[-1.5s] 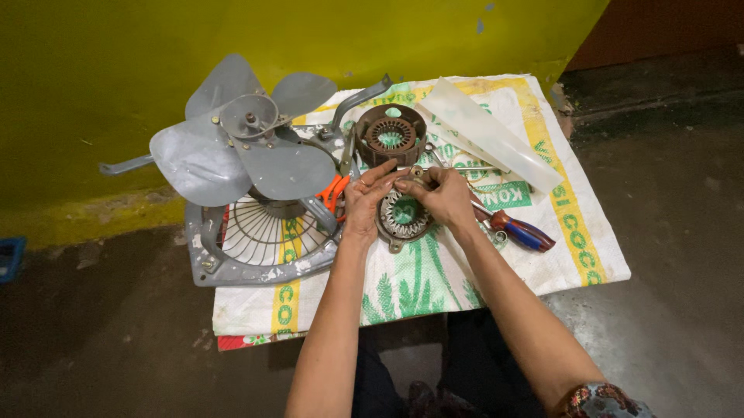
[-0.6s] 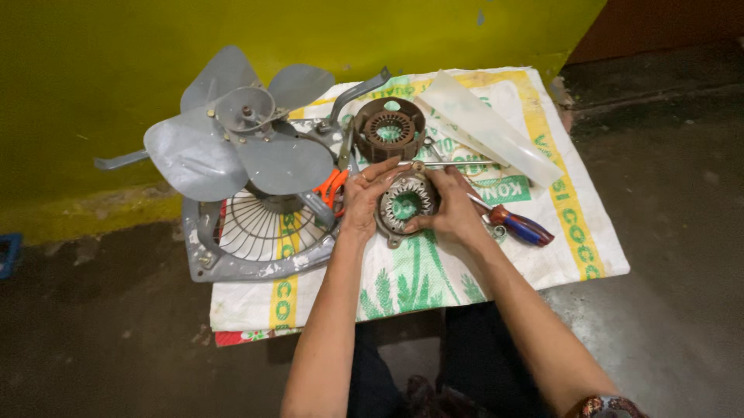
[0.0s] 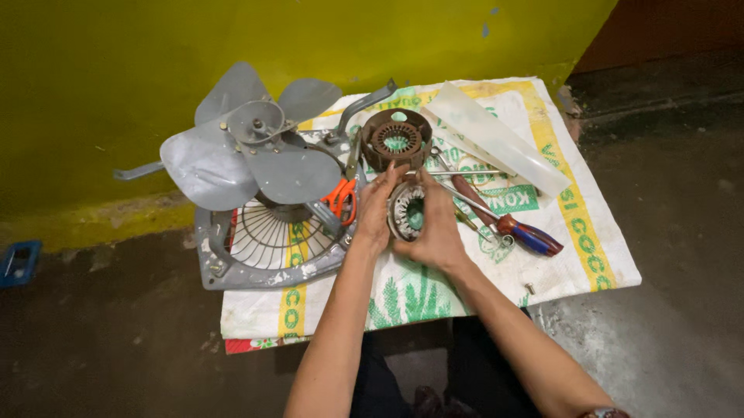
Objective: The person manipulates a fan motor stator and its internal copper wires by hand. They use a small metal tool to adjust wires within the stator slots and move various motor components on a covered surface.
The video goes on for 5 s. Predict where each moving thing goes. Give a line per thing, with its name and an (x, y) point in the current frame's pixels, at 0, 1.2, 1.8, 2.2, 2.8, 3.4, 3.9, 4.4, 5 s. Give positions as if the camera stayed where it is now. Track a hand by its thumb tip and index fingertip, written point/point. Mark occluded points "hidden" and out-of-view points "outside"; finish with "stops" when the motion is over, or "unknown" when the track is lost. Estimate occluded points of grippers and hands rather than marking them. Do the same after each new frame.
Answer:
left hand: (388, 168)/(409, 167) (387, 185)/(383, 192) (386, 182)/(385, 186) (396, 178)/(397, 180) (383, 186)/(382, 187) (382, 186)/(382, 187) (372, 184)/(374, 186) (377, 187)/(378, 189) (378, 188)/(378, 189)
right hand: (393, 241)/(424, 168) (447, 184)/(433, 176) (444, 187)/(439, 172) (457, 182)/(444, 178) (432, 194)/(442, 174) (396, 233)/(437, 170) (402, 236)/(435, 168) (408, 236)/(419, 170) (403, 237)/(420, 173)

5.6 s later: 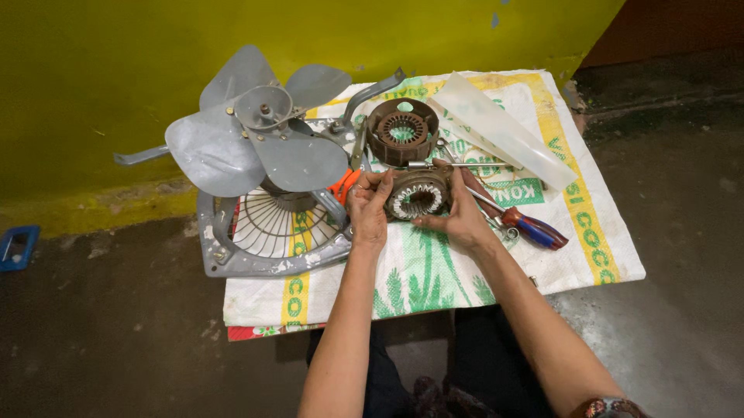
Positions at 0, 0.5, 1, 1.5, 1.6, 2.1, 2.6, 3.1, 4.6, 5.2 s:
left hand: (388, 177)/(386, 180) (388, 178)/(388, 180) (387, 177)/(386, 181) (387, 178)/(386, 181) (386, 178)/(387, 181) (386, 178)/(385, 182) (387, 177)/(385, 180) (425, 222)/(391, 169) (441, 212)/(429, 181) (438, 211)/(428, 181)
right hand: (414, 227)/(432, 162) (415, 226)/(428, 167) (418, 224)/(433, 163) (419, 223)/(433, 164) (420, 221)/(432, 164) (415, 223)/(437, 163) (402, 219)/(439, 165) (411, 219)/(428, 171) (449, 164)/(434, 172) (449, 166)/(441, 179)

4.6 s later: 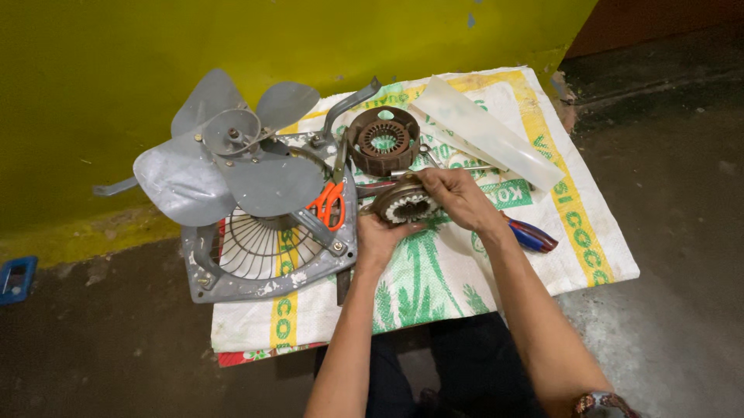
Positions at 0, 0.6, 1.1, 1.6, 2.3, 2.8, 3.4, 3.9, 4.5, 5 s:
metal motor stator with white slot liners: (406, 202) (406, 203) (407, 198) (403, 190) stops
left hand: (421, 225)/(408, 193) (420, 223)/(407, 192) (422, 222)/(407, 198) (379, 205)/(391, 194) (385, 200)/(392, 199) (389, 202)/(392, 195) stops
right hand: (424, 177)/(412, 184) (423, 179)/(419, 191) (425, 165)/(417, 168) (415, 152)/(407, 147) (414, 213)/(417, 207) stops

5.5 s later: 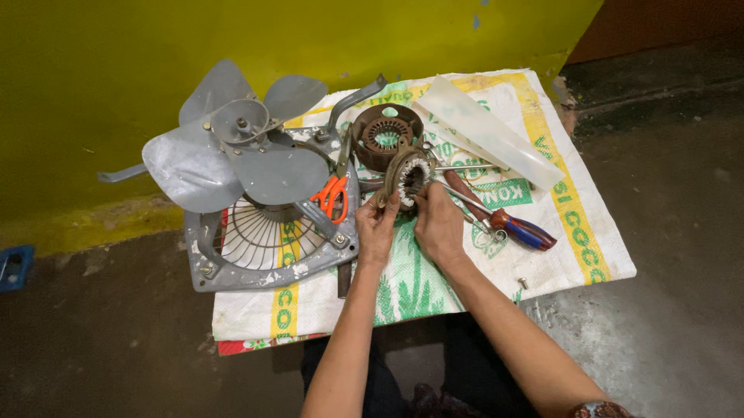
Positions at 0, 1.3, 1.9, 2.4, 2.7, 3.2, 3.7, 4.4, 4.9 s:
metal motor stator with white slot liners: (409, 178) (406, 179) (406, 178) (402, 180) (408, 186) (415, 183) (426, 181) (422, 183) (429, 169)
left hand: (397, 196)/(399, 190) (394, 195)/(397, 189) (392, 194)/(398, 192) (391, 193)/(397, 207) (389, 195)/(397, 208) (391, 193)/(400, 207) (379, 201)/(401, 187) (404, 204)/(404, 189) (399, 205)/(403, 215)
right hand: (420, 198)/(424, 197) (420, 199)/(419, 193) (420, 207)/(410, 195) (427, 202)/(416, 178) (439, 193)/(438, 178) (423, 183)/(423, 145) (434, 171)/(449, 149) (429, 174)/(448, 148) (443, 155)/(456, 150)

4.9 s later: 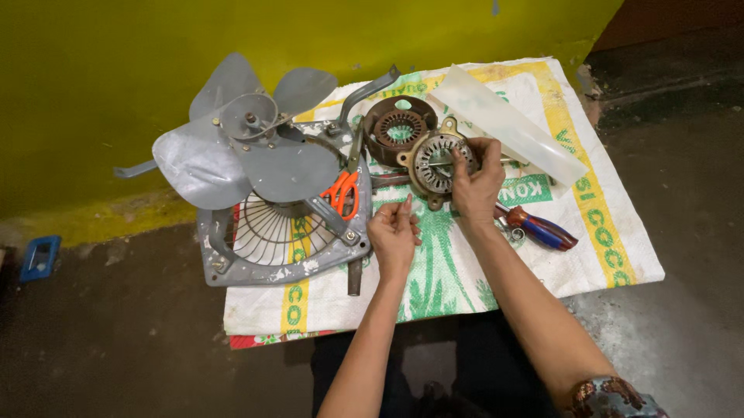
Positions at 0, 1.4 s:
right hand: (456, 150)/(470, 145) (419, 218)/(419, 212)

